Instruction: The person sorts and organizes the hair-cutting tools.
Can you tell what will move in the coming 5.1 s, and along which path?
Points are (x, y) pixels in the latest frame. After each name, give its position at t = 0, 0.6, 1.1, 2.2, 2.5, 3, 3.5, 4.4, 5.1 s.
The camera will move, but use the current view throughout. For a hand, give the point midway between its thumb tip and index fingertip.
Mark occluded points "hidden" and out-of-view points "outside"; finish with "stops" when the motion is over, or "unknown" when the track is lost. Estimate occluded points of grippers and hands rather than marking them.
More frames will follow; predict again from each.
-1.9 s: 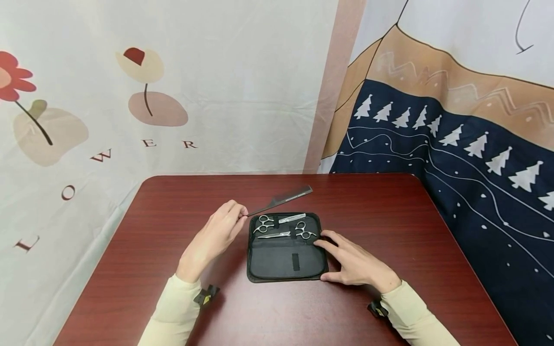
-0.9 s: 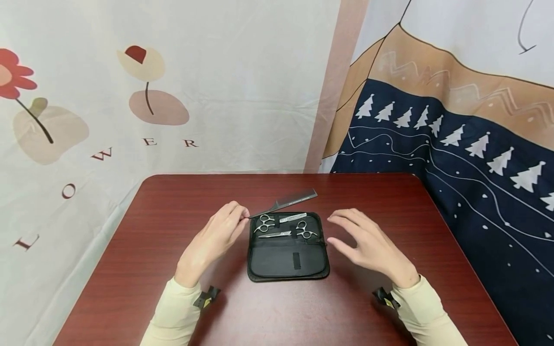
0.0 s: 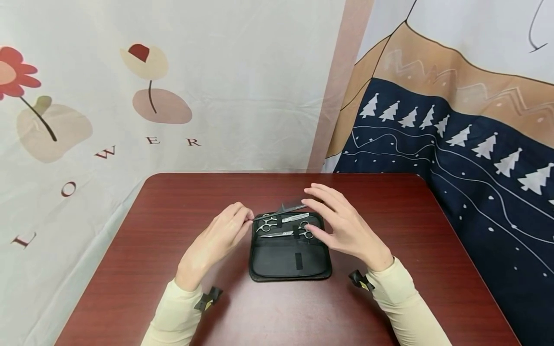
left hand: (243, 222) (246, 227) (246, 227) (253, 219) (257, 212) (262, 213) (265, 215) (258, 218) (258, 219)

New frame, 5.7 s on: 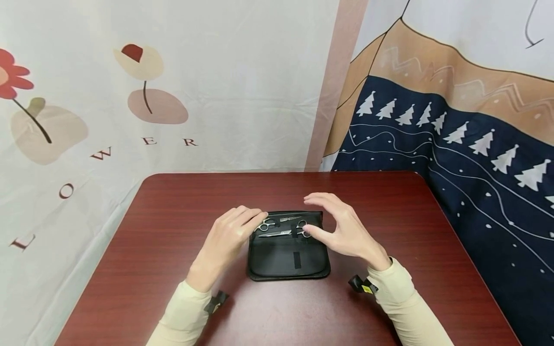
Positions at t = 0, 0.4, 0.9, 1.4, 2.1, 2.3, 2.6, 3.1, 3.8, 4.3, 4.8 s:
black tail comb: (282, 218) (273, 225) (261, 237) (254, 251) (251, 256) (251, 258) (253, 262) (258, 267) (265, 260) (273, 260) (282, 260)
left hand: (251, 218) (238, 225) (229, 241) (226, 252) (228, 260) (228, 263) (231, 268) (235, 272) (242, 260) (250, 260) (260, 260)
right hand: (297, 217) (309, 228) (313, 250) (314, 259) stops

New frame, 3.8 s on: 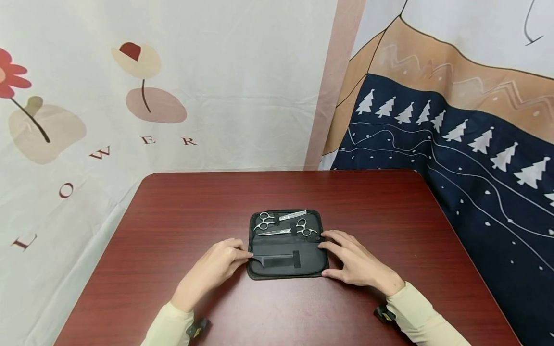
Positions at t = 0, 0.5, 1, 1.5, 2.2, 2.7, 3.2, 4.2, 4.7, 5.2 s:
black tail comb: (264, 259) (272, 259) (281, 258) (288, 258) stops
left hand: (242, 259) (250, 259) (260, 259) (268, 258) (270, 259) (267, 260) (243, 233) (249, 212) stops
right hand: (313, 261) (313, 261) (313, 261) (313, 261) (313, 261) (314, 261) (319, 244) (315, 255) (314, 259) (314, 259)

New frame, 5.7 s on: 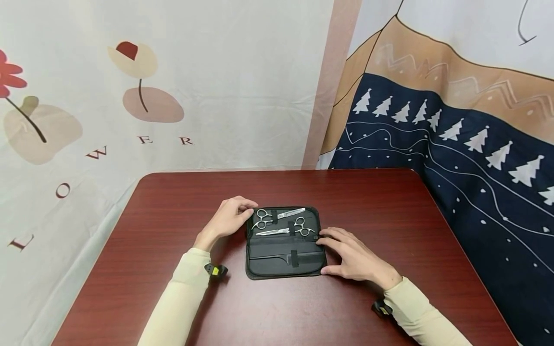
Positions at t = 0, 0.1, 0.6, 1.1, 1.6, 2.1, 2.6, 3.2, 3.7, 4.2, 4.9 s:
black zippered tool case: (286, 243) (285, 243) (285, 243) (286, 245) (284, 250) (285, 255) stops
left hand: (247, 209) (246, 209) (247, 210) (246, 216) (243, 229) (242, 243) (243, 256) (244, 272) (246, 278) (247, 279) (257, 264)

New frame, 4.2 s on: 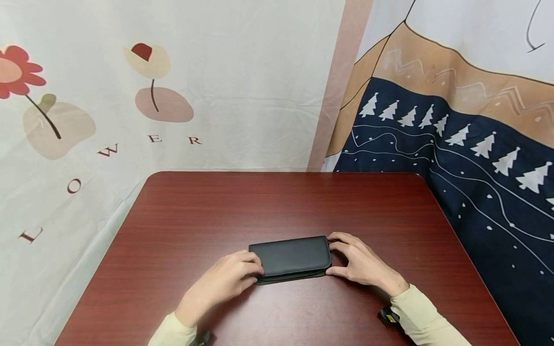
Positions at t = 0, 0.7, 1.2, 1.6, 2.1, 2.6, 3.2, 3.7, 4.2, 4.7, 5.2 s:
left hand: (251, 277) (262, 263) stops
right hand: (319, 263) (320, 263) (320, 263) (319, 263) (324, 255) (320, 238) (319, 239) (321, 242) (322, 243) (323, 245) (328, 249)

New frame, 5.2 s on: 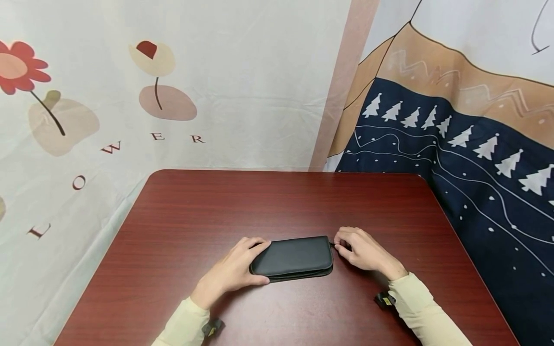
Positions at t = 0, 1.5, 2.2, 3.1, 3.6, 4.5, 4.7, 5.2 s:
right hand: (330, 249) (336, 265) (330, 275) (313, 282) (304, 283) (296, 283) (297, 272) (300, 262)

